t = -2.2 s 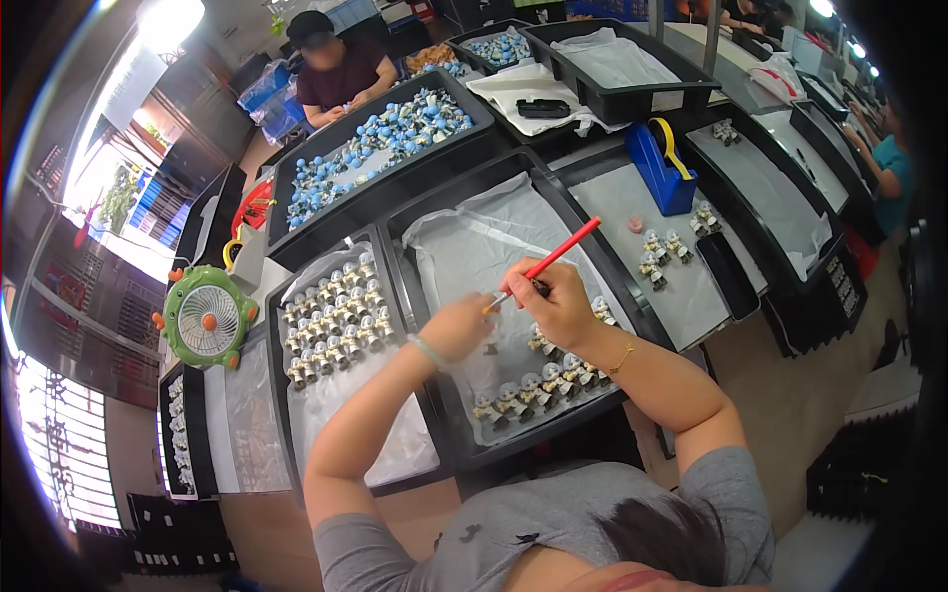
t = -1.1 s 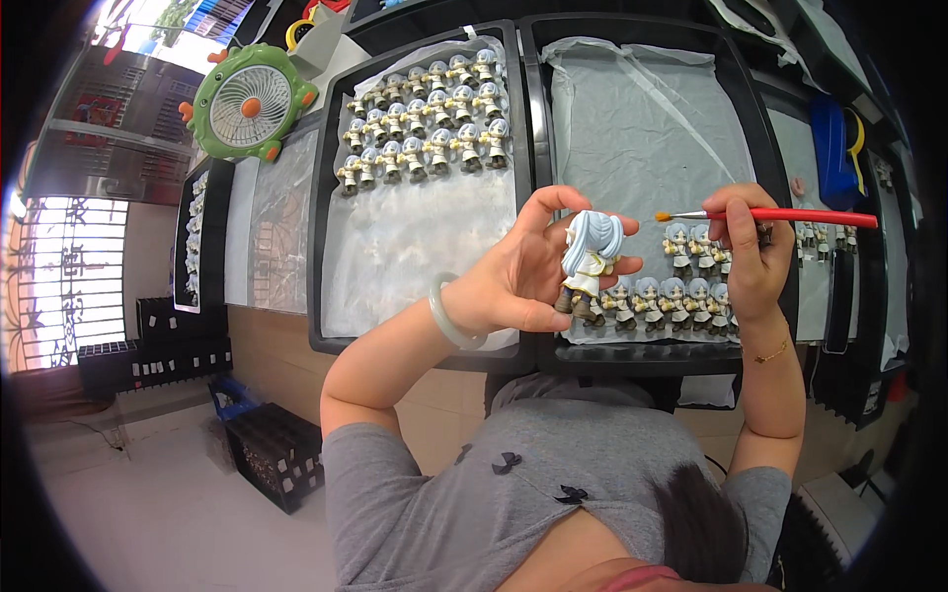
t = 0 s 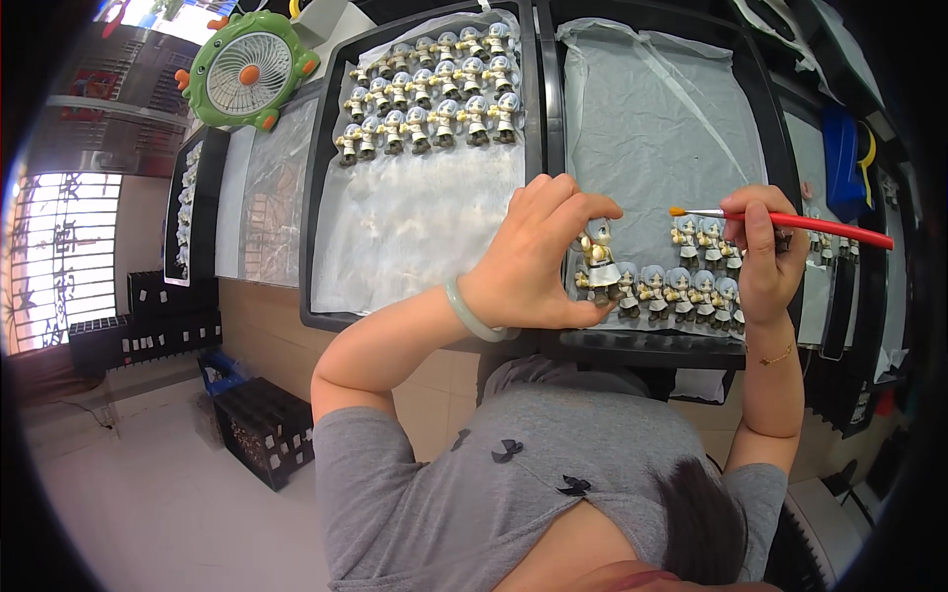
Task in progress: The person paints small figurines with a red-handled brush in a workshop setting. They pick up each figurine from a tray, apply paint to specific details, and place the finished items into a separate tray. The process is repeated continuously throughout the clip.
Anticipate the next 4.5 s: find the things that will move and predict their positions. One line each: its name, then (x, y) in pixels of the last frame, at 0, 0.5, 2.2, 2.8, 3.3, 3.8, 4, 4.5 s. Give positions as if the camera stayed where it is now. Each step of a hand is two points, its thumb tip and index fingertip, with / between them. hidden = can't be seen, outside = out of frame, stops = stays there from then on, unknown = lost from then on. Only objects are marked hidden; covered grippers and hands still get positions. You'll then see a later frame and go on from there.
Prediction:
red-handled brush: (782, 219) (733, 280) (835, 178) (800, 178) (787, 186) (768, 237) (721, 247) (791, 168)
slim black metal tool: (781, 240) (738, 295) (791, 214) (771, 217) (754, 224) (776, 258) (722, 262) (784, 192)
white and gold figurine with pale blue hair: (598, 259) (598, 257) (343, 183) stops
white and gold figurine with pale blue hair: (686, 237) (686, 237) (686, 237) (631, 186) (558, 187) (591, 234) (598, 246) (556, 167)
left hand: (592, 291)/(613, 217) (598, 291)/(608, 215) (678, 215)/(677, 190) (642, 181)/(648, 167) (551, 270)/(583, 119) (589, 262)/(608, 190) (594, 275)/(612, 201) (567, 206)/(561, 132)
right hand: (752, 205)/(728, 210) (698, 272)/(683, 262) (816, 157)/(792, 157) (778, 161)/(750, 167) (772, 171)/(743, 178) (755, 233)/(718, 225) (693, 239)/(675, 232) (755, 153)/(748, 158)

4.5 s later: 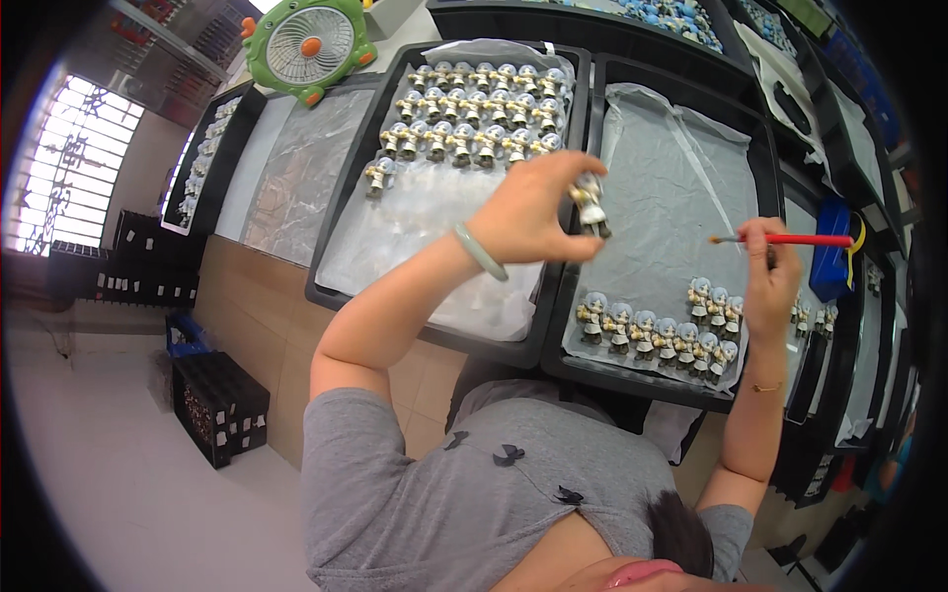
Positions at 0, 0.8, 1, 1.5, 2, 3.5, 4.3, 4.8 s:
red-handled brush: (781, 238) (669, 217) (719, 211) (790, 207) (801, 207) (772, 255) (722, 284) (784, 261)
slim black metal tool: (772, 258) (689, 229) (720, 251) (758, 255) (770, 243) (743, 271) (705, 303) (779, 280)
white and gold figurine with pale blue hair: (590, 204) (406, 175) (405, 176) (400, 169) (398, 177) stops
white and gold figurine with pale blue hair: (698, 299) (698, 299) (698, 299) (698, 299) (698, 297) (621, 267) (618, 270) (632, 262)
left hand: (590, 240)/(597, 177) (395, 192)/(408, 153) (393, 195)/(407, 158) (400, 189)/(417, 136) (698, 298)/(698, 276) (607, 298)/(635, 230) (605, 304)/(620, 240) (616, 308)/(641, 222)
right hand: (753, 223)/(746, 227) (659, 225)/(647, 244) (713, 206)/(700, 219) (793, 195)/(776, 193) (796, 192)/(776, 186) (762, 241)/(736, 238) (683, 277)/(680, 283) (762, 248)/(742, 258)

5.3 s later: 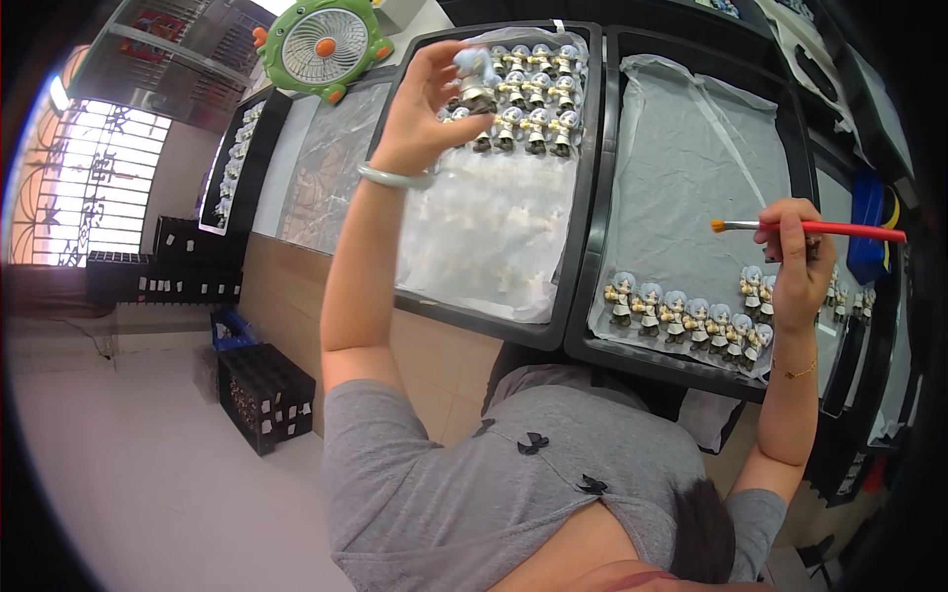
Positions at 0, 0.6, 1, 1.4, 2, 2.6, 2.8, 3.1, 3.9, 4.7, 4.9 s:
red-handled brush: (809, 226) (825, 207) (810, 173) (846, 184) (811, 174) (785, 172) (776, 170) (775, 169) (765, 170) (774, 180) (786, 199)
slim black metal tool: (809, 249) (813, 229) (795, 198) (830, 196) (795, 193) (773, 195) (764, 195) (764, 193) (756, 194) (762, 202) (777, 221)
white and gold figurine with pale blue hair: (474, 81) (441, 165) (444, 166) stops
white and gold figurine with pale blue hair: (752, 287) (752, 287) (747, 284) (742, 282) (696, 219) (622, 229) (627, 234) (626, 238) (633, 242) (624, 222) (631, 229)
left hand: (485, 119)/(473, 50) (435, 186)/(449, 143) (496, 169)/(526, 114) (740, 270)/(742, 256) (678, 197)/(686, 188) (584, 270)/(616, 184) (593, 279)/(614, 192) (592, 273)/(615, 205) (602, 273)/(618, 207) (598, 281)/(607, 177) (617, 291)/(634, 184)
right hand: (788, 214)/(767, 222) (793, 193)/(774, 198) (792, 179)/(774, 185) (826, 167)/(804, 167) (790, 165)/(773, 170) (763, 171)/(750, 175) (752, 172)/(740, 178) (751, 171)/(739, 181) (742, 176)/(731, 185) (740, 179)/(727, 186) (752, 193)/(739, 204)

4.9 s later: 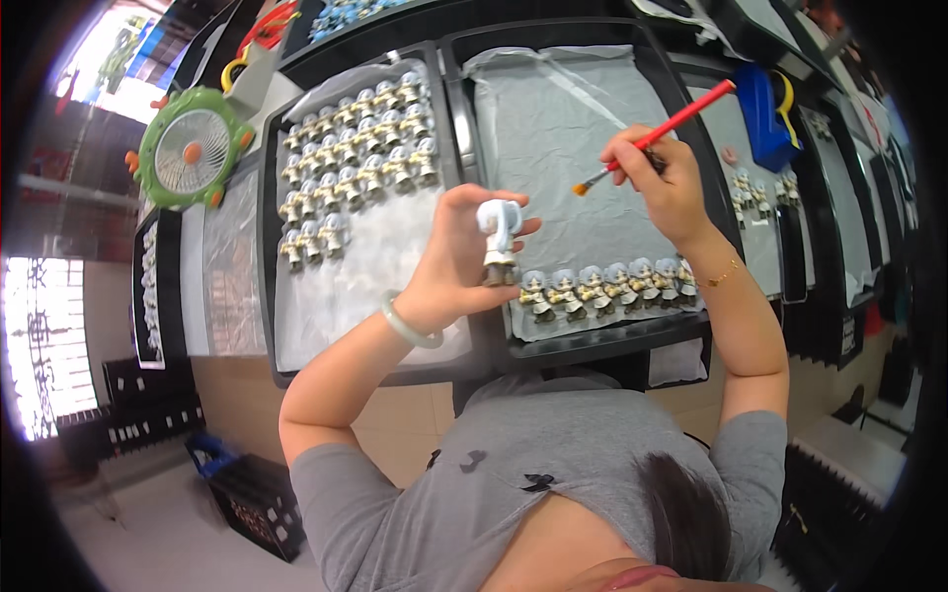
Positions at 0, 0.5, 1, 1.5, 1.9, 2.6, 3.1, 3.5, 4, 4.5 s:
red-handled brush: (655, 135) (646, 215) (634, 199) (635, 131) (560, 166) (559, 185) (577, 139) (648, 72) (676, 74) (710, 79)
slim black metal tool: (653, 160) (651, 229) (625, 226) (639, 159) hidden hidden hidden hidden hidden (702, 101)
white and gold figurine with pale blue hair: (499, 240) (514, 267) (505, 253) (362, 223) (350, 233) (346, 232) (343, 235) (351, 233) stops
left hand: (518, 297)/(494, 190) (516, 299)/(512, 229) (519, 286)/(497, 223) (369, 245)/(360, 193) (350, 259)/(349, 211) (343, 259)/(345, 211) (336, 247)/(339, 206) (621, 235)/(640, 215) (633, 185)/(624, 173) (654, 185)/(651, 177)
right hand: (617, 145)/(608, 161) (600, 226)/(582, 227) (581, 223)/(581, 224) (607, 149)/(601, 163) (568, 188)/(575, 184) (569, 207)/(575, 202) (581, 163)/(586, 153) (640, 87)/(650, 91) (662, 80)/(667, 89) (684, 81)/(691, 89)

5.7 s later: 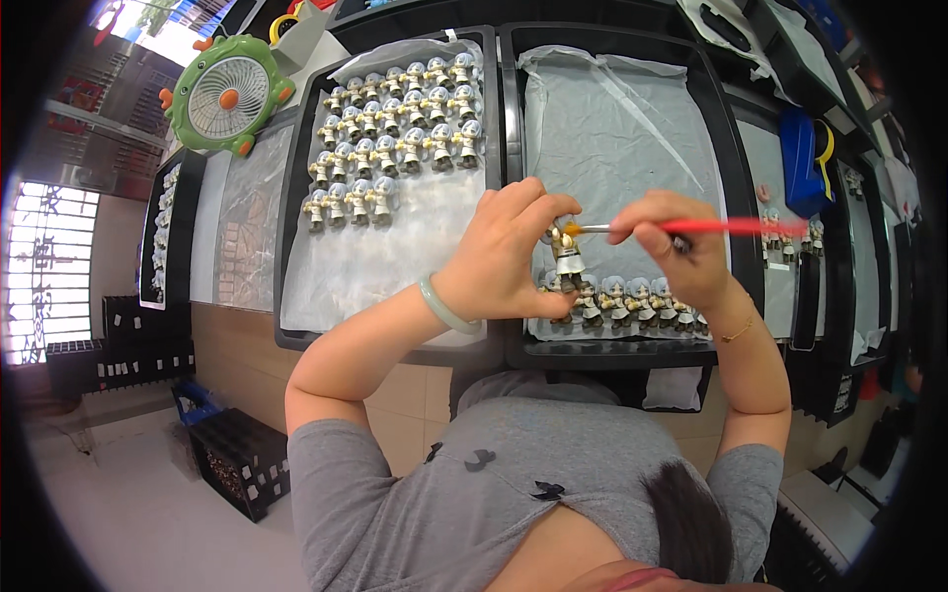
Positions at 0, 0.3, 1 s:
red-handled brush: (684, 226) (637, 158) (600, 199)
slim black metal tool: (680, 244) (645, 191) (652, 220)
white and gold figurine with pale blue hair: (566, 255) (526, 190) (406, 192)
left hand: (560, 288)/(577, 214) (543, 236)/(531, 154) (400, 218)/(412, 171)
right hand: (639, 230)/(631, 230) (619, 193)/(623, 198) (824, 248)/(837, 245)

